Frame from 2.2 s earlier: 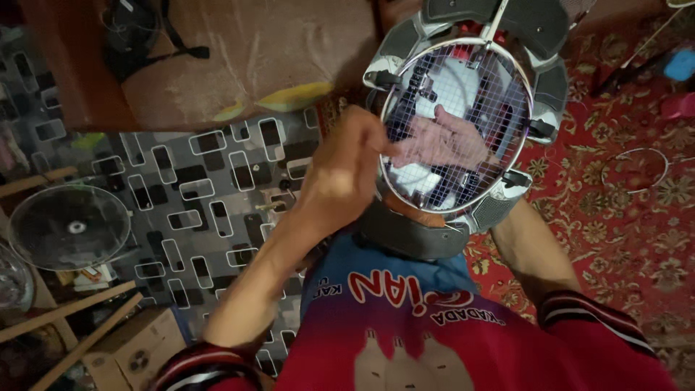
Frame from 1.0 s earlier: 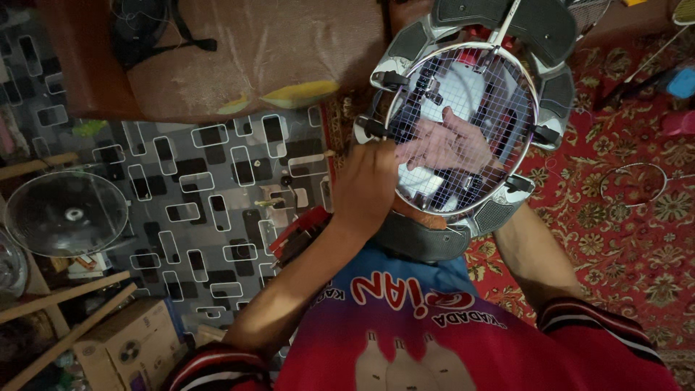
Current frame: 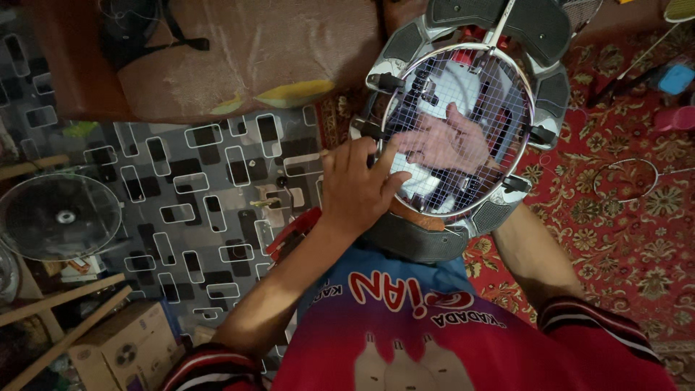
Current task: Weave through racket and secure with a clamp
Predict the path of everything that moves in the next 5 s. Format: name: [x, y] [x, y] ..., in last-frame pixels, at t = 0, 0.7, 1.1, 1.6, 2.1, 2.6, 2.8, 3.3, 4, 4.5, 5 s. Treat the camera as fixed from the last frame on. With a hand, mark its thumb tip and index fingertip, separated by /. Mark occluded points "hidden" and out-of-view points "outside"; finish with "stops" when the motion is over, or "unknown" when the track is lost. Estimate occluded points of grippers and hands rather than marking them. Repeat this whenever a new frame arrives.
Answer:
thin racket string: [395, 146] [399, 125] [398, 95] [401, 120] [405, 118] [406, 125] [406, 122] [408, 120] [408, 107] [410, 100] [411, 80]
left hand: [408, 174]/[396, 137] [404, 131]/[394, 120] [388, 95]/[391, 100] [394, 130]/[401, 126] [401, 121]/[402, 120] [414, 138]/[403, 120] [418, 122]/[389, 73] [429, 143]/[403, 118] [431, 146]/[403, 101] [432, 134]/[407, 93] [404, 84]/[408, 74]
right hand: [452, 102]/[427, 132] [453, 103]/[428, 125] [455, 96]/[417, 115] [471, 92]/[427, 119] [472, 93]/[434, 121] [479, 91]/[432, 114] [480, 92]/[431, 112] [481, 87]/[430, 108] [484, 86]/[439, 83] [467, 79]/[430, 75] [459, 71]/[401, 96]

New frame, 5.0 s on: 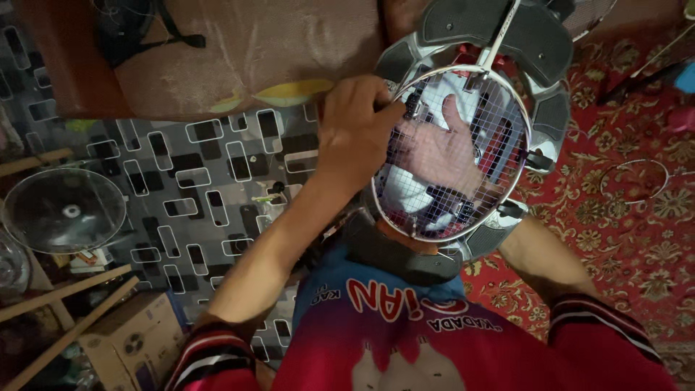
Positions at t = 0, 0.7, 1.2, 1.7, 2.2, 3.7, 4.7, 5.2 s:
thin racket string: [403, 104] [418, 98] [398, 102] [411, 85] [387, 103] stops
left hand: [394, 112]/[399, 100] [397, 114]/[411, 106] [381, 110]/[396, 125] [394, 93]/[408, 95] [393, 126]/[388, 139] [390, 129]/[390, 144] [384, 128]/[390, 138] [391, 123]/[390, 117]
right hand: [454, 93]/[393, 119] [664, 137]/[629, 170] [677, 27]/outside [409, 90]/[411, 92] [368, 63]/[366, 59] [338, 81]/[336, 57] stops

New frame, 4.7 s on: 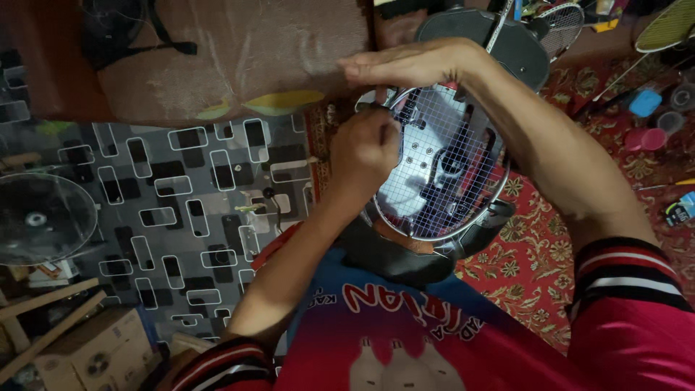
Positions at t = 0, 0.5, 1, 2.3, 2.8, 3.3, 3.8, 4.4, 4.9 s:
thin racket string: [389, 108] [392, 108] [394, 107] [402, 98] [404, 92] [412, 68] [405, 91] [403, 99] [406, 102]
left hand: [388, 127]/[392, 136] [394, 122]/[393, 116] [393, 120]/[390, 127] [418, 116]/[402, 124] [424, 119]/[403, 103] [400, 84]/[404, 83] [394, 100]/[396, 109] [393, 98]/[393, 109] [400, 110]/[400, 130]
right hand: [351, 79]/[341, 61] [349, 76]/[340, 61] [352, 66]/[340, 55] [374, 49]/[362, 55] [405, 94]/[405, 89] [415, 50]/[421, 56] [405, 81]/[408, 83] [387, 34]/[377, 69] [382, 37]/[374, 69]

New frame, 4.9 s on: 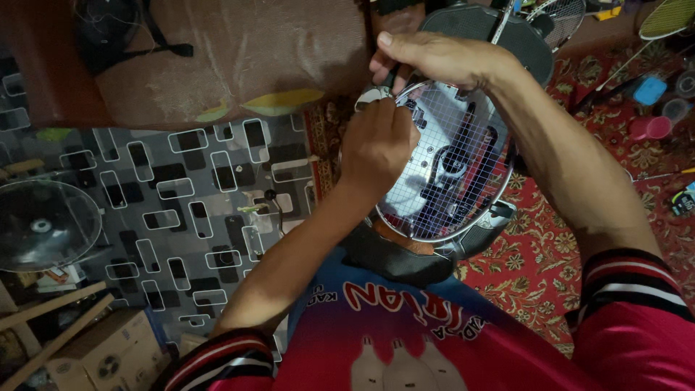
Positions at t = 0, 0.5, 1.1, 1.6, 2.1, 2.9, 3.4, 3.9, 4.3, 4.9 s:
thin racket string: [404, 104] [404, 104] [403, 104] [402, 103] [396, 91] [395, 88] [396, 96] [397, 95] [395, 95] [409, 90]
left hand: [398, 113]/[399, 133] [393, 108]/[392, 128] [398, 108]/[397, 129] [392, 107]/[394, 128] [394, 104]/[390, 105] [384, 116]/[394, 70] [399, 107]/[394, 120] [398, 106]/[393, 120] [397, 104]/[392, 111] [415, 105]/[403, 89]
right hand: [378, 39]/[371, 71] [381, 40]/[371, 72] [376, 42]/[368, 74] [375, 21]/[365, 64] [377, 18]/[366, 59] [381, 19]/[365, 55] [378, 22]/[368, 62] [384, 8]/[369, 52] [384, 14]/[368, 55] [397, 8]/[372, 47]

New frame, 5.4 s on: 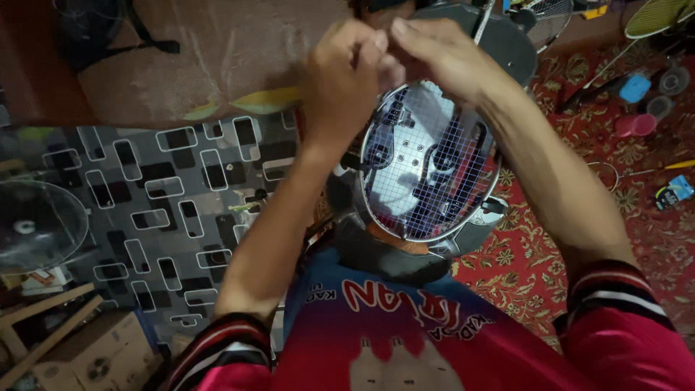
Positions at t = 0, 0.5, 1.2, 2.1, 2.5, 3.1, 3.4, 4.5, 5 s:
white badminton racket with green grip: [432, 157] [432, 157] [432, 157] [432, 157] [432, 157] [432, 157] [432, 157] [429, 160] [405, 208]
grey stringing machine turntable: [432, 150] [432, 150] [432, 150] [432, 150] [432, 150] [432, 150] [432, 150] [426, 158] [400, 208]
thin racket string: [388, 43] [400, 102] [408, 97] [401, 99] [399, 99] [398, 88] [391, 84] [338, 94] [333, 222]
left hand: [369, 39]/[376, 56] [381, 80]/[382, 88] [395, 94]/[402, 88] [378, 82]/[376, 64] [378, 84]/[374, 63] [384, 80]/[393, 88] [368, 62]/[382, 73] [304, 100]/[309, 104] [294, 216]/[302, 217]
right hand: [392, 28]/[382, 54] [411, 106]/[416, 117] [415, 101]/[417, 106] [415, 100]/[415, 111] [409, 100]/[411, 106] [406, 88]/[407, 97] [396, 94]/[397, 71] [458, 220]/[453, 206] [382, 263]/[377, 246]

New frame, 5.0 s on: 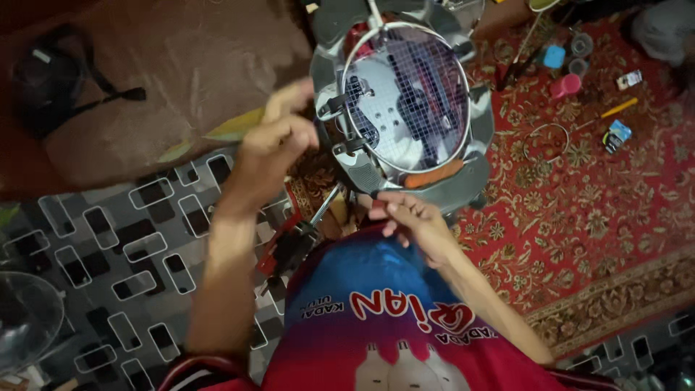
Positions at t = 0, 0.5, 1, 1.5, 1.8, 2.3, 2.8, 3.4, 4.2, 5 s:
white badminton racket with green grip: [404, 98] [405, 101] [389, 117] [401, 124] [411, 143] [448, 176] [420, 129] [414, 122] [415, 100] [413, 100]
grey stringing machine turntable: [400, 103] [404, 112] [391, 123] [412, 133] [418, 157] [440, 187] [409, 133] [405, 123] [408, 103] [408, 104]
thin racket string: [339, 163] [303, 153] [352, 205] [419, 193] [406, 185] [384, 172] [363, 160] [371, 231] [374, 174] [387, 169]
left hand: [308, 136]/[313, 148] [259, 140]/[274, 141] [327, 215]/[337, 214] [242, 275]/[225, 270] [330, 322]/[311, 324] [415, 230]/[395, 205] [370, 183]/[367, 188] [364, 263]/[366, 272] [377, 192]/[362, 168] [380, 170]/[380, 169]
right hand: [391, 204]/[381, 195] [360, 191]/[350, 189] [386, 170]/[385, 162] [412, 211]/[408, 213] [433, 293]/[428, 294] [481, 358]/[508, 312] [406, 294]/[438, 261] [403, 255]/[421, 237] [436, 154]/[402, 159] [445, 159]/[404, 159]

